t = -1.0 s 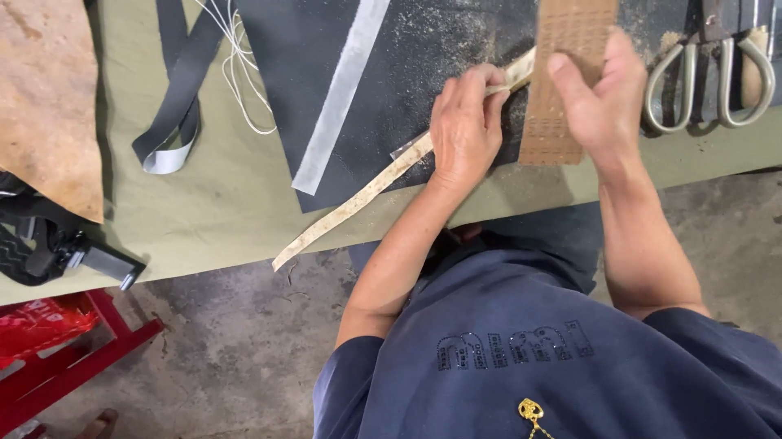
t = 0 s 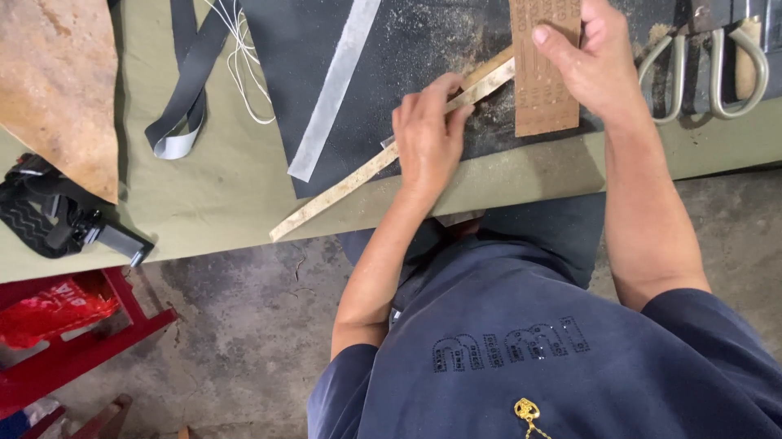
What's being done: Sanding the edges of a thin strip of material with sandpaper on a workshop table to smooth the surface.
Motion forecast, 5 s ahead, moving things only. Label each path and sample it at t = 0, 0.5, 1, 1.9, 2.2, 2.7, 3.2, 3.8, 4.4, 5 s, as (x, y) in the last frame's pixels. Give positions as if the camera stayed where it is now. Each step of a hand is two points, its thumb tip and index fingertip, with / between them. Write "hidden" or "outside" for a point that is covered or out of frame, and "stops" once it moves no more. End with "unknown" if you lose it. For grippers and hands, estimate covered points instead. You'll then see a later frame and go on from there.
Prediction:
brown sandpaper sheet: (546, 51) (574, 35) (556, 41) (528, 49) (514, 68) (525, 56) (527, 55) (534, 51) (527, 57) (514, 74)
thin cream strip: (422, 130) (425, 130) (448, 109) (441, 109) (440, 109) (438, 111) (435, 109) (440, 110) (444, 108) (445, 105)
left hand: (468, 105)/(464, 78) (475, 91)/(468, 75) (483, 85)/(473, 57) (467, 79)/(467, 58) (464, 75)/(460, 87) (465, 79)/(463, 71) stops
right hand: (535, 32)/(545, 22) (558, 3)/outside unknown

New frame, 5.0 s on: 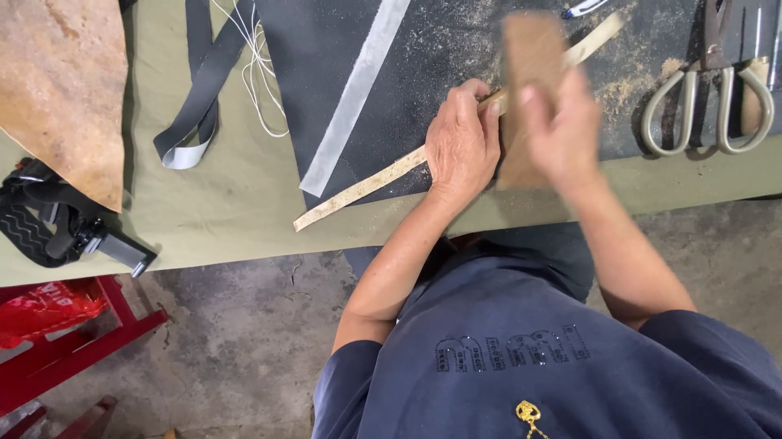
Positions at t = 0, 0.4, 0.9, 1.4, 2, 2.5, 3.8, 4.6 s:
brown sandpaper sheet: (533, 98) (543, 96) (528, 105) (562, 75) (573, 78) (586, 69) (564, 80) (554, 78)
left hand: (490, 104)/(482, 95) (490, 104)/(483, 95) (492, 103)/(485, 94) (490, 104)/(486, 93) (499, 104)/(496, 81) (520, 90)/(511, 81) stops
right hand: (542, 78)/(555, 81) (540, 83)/(552, 87) (524, 92)/(536, 80) (552, 64)/(575, 67) (563, 72)/(585, 74) (568, 61)/(591, 70) (553, 76)/(574, 65) (548, 75)/(573, 54)

